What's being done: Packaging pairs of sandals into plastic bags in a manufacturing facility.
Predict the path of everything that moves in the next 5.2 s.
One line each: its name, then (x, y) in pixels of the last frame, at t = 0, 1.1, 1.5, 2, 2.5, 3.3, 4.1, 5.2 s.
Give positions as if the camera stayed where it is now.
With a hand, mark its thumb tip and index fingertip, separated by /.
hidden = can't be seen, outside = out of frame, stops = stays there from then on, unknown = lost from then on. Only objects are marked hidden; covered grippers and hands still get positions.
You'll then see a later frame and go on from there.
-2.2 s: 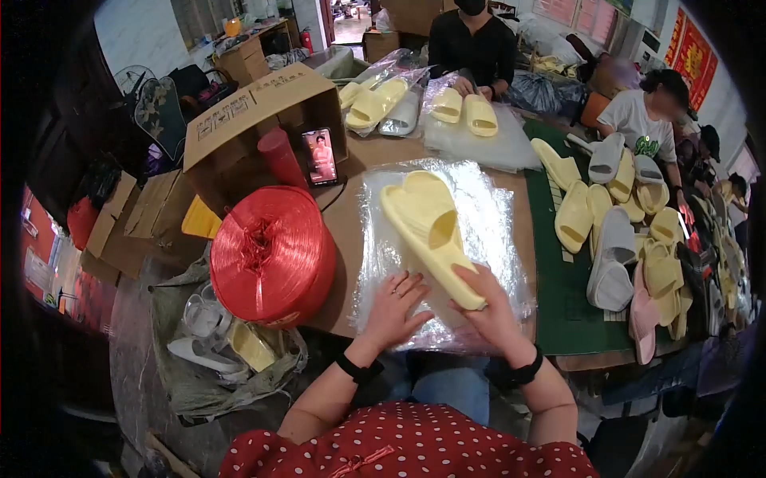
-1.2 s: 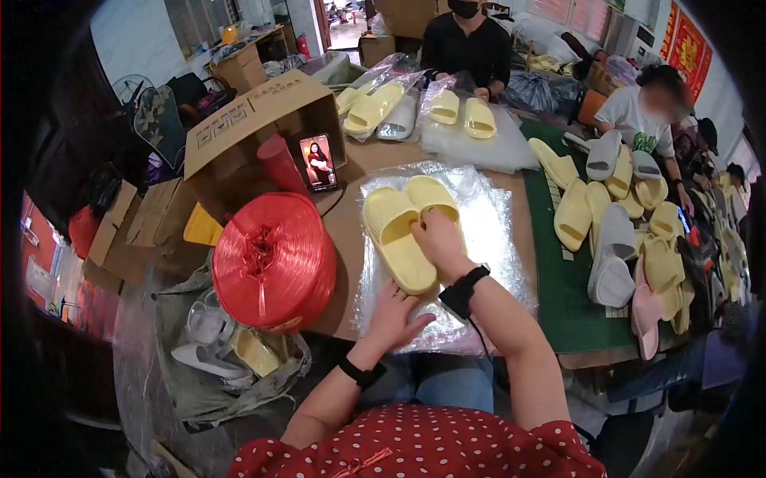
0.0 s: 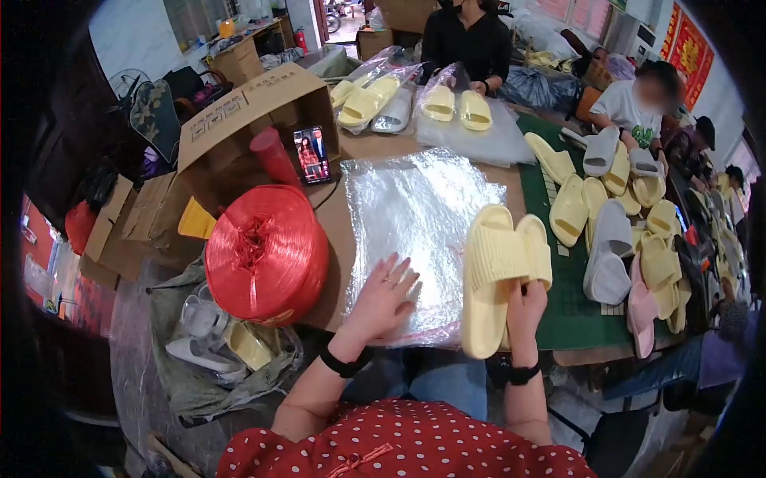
pair of yellow sandals: (503, 269) (525, 321) (446, 324) (474, 324) (444, 252) (432, 245) (432, 245) (445, 242)
clear plastic bag: (419, 245) (446, 264) (446, 259) (429, 250) (432, 249) (432, 252) (433, 250) (442, 250)
left hand: (416, 308)/(416, 275) (402, 260)/(414, 259) (421, 275)/(429, 270) (441, 305)/(454, 284) (455, 346)/(478, 321) (424, 324)/(446, 303) (384, 276)/(368, 255) (431, 304)/(404, 261)
right hand: (514, 280)/(518, 282) (530, 331)/(530, 315) (460, 338)/(462, 321) (468, 333)/(478, 332) (446, 268)/(450, 270) (451, 324)/(455, 284) (503, 366)/(501, 356) (455, 291)/(483, 272)

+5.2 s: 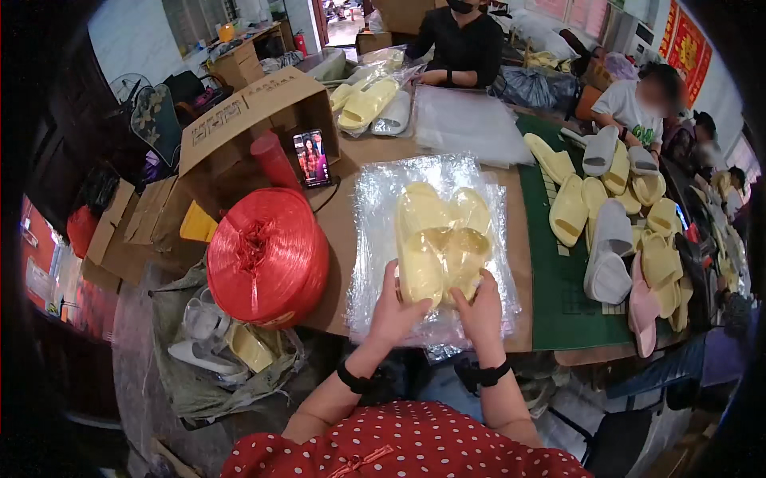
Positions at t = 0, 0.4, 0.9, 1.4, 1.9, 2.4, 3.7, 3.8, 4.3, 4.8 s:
pair of yellow sandals: (443, 243) (446, 241) (454, 241) (164, 286) (218, 356) (217, 380) stops
clear plastic bag: (440, 251) (446, 250) (458, 247) (158, 280) (218, 353) (221, 379) stops
pair of grey sandals: (609, 252) (609, 252) (609, 252) (609, 252) (609, 252) (609, 252) (598, 238) (606, 235) (538, 207) (484, 205)
left hand: (431, 304)/(403, 263) (425, 313)/(428, 284) (433, 322)/(421, 283) (232, 330)/(217, 322) (242, 372)/(224, 382) (273, 347)/(264, 341) (428, 312)/(423, 281) stops
right hand: (455, 291)/(482, 272) (475, 298)/(519, 275) (475, 300)/(487, 284) (447, 330)/(443, 297) (444, 309)/(443, 300) (450, 307)/(450, 302) (591, 273)/(609, 251) (598, 260)/(606, 249) (587, 221)/(536, 201) (549, 188)/(471, 188)

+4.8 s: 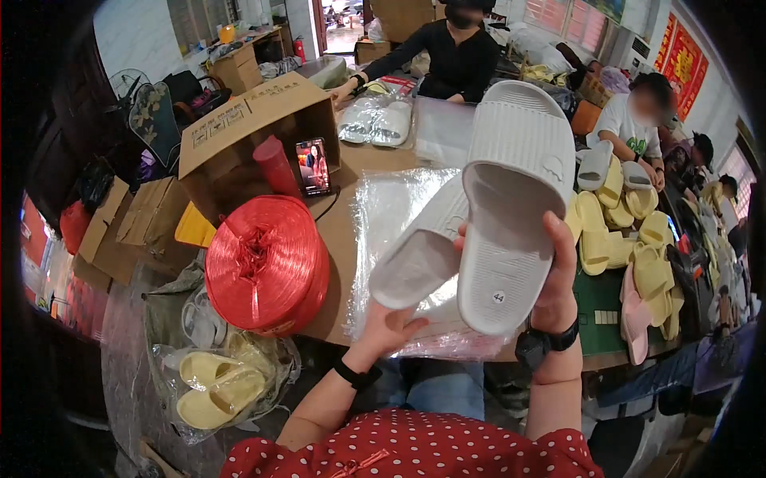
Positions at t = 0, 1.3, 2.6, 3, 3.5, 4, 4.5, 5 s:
pair of grey sandals: (491, 221) (441, 260) (484, 262) (526, 308) (525, 322) (462, 331) (462, 322) (427, 248)
left hand: (427, 320)/(425, 290) (419, 323)/(419, 296) (430, 341)/(422, 292) (427, 322)/(430, 291) (407, 276)/(414, 271) (413, 281)/(419, 273) (440, 326)/(458, 305) (437, 356)/(460, 337)
right hand: (554, 206)/(479, 204) (472, 258)/(496, 236) (494, 264)/(499, 269) (531, 320)/(531, 309) (522, 349)/(541, 329) (470, 348)/(479, 340) (460, 333)/(471, 329) (429, 251)/(441, 253)

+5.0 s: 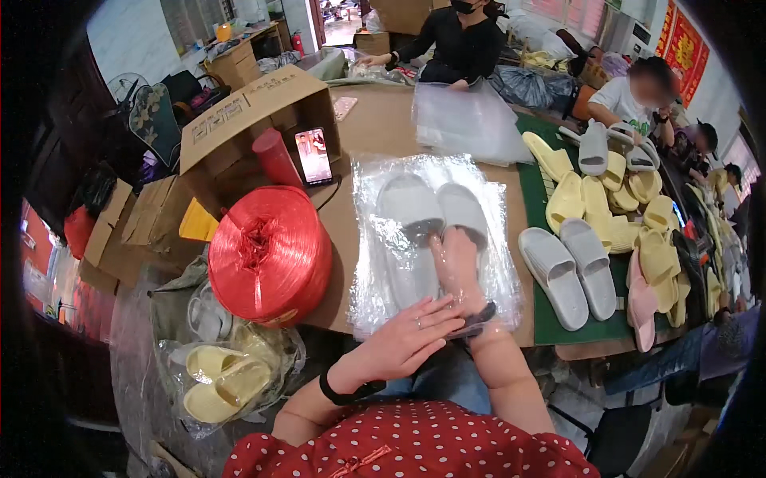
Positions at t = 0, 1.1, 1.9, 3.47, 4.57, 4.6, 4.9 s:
pair of grey sandals: (429, 233) (435, 242) (436, 241) (182, 253) (203, 312) (201, 314) (207, 319)
clear plastic bag: (431, 245) (436, 246) (434, 242) (187, 265) (201, 309) (198, 311) (207, 320)
left hand: (440, 342)/(463, 323) (421, 311)/(418, 266) (409, 280)/(400, 253) (230, 339)/(202, 333) (225, 324)/(228, 331) (227, 323)/(229, 329) (239, 335)/(194, 329)
right hand: (431, 236)/(443, 239) (457, 289)/(474, 260) (454, 290)/(473, 267) (436, 318)/(441, 295) (446, 303)/(448, 298) stops

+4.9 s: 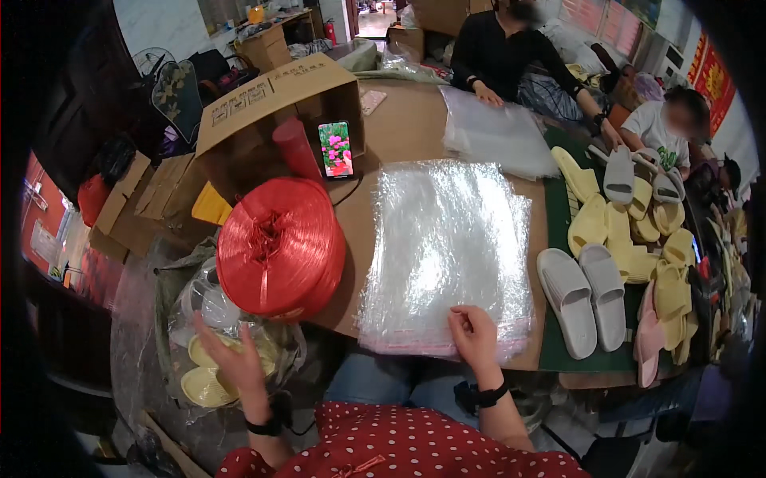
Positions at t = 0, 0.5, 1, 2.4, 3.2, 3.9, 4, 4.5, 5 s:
pair of grey sandals: (583, 299) (583, 299) (580, 293) (498, 287) (466, 300) (507, 309) (520, 315) (537, 343) (487, 353)
left hand: (242, 325)/(197, 315) (432, 323)/(435, 291) (433, 323)/(437, 294) (434, 323)/(438, 293) (425, 321)/(430, 295) (435, 328)/(437, 290) (437, 334)/(442, 292) (437, 316)/(444, 298) (442, 282)/(450, 267)
right hand: (453, 318)/(456, 310) (529, 313)/(534, 306) (582, 295)/(593, 299) (500, 289)/(509, 292) (467, 312)/(479, 304) (505, 325)/(512, 329) (521, 331)/(528, 338) (533, 356)/(546, 337) (493, 369)/(501, 355)

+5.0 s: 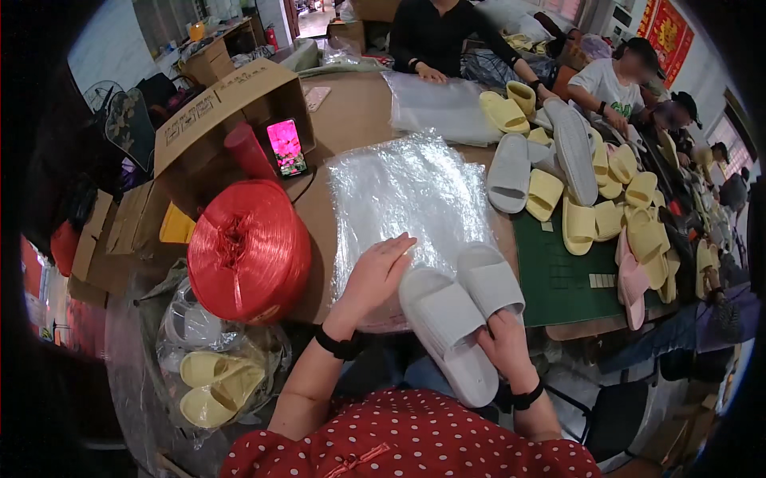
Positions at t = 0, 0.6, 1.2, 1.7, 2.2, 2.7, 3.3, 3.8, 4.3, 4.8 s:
pair of grey sandals: (464, 315) (442, 291) (480, 316) (459, 289) (437, 209) (420, 213) stops
clear plastic bag: (413, 227) (396, 227) (425, 233) (422, 234) (426, 227) (419, 232) (419, 223) stops
left hand: (407, 256)/(413, 240) (398, 271)/(407, 245) (428, 301)/(446, 274) (432, 310)/(452, 290) (424, 316)/(451, 294) (350, 310)/(350, 282) (358, 322)/(367, 319) (354, 268)/(355, 280) (369, 272)/(354, 265) (392, 268)/(373, 247)
right hand: (477, 333)/(482, 319) (442, 303)/(449, 297) (459, 324)/(469, 322) (449, 308)/(455, 299) (427, 213)/(435, 215) (466, 321)/(466, 321) (486, 305)/(477, 299) (482, 265)/(483, 259) (437, 275)/(449, 254) (439, 274)/(451, 254)

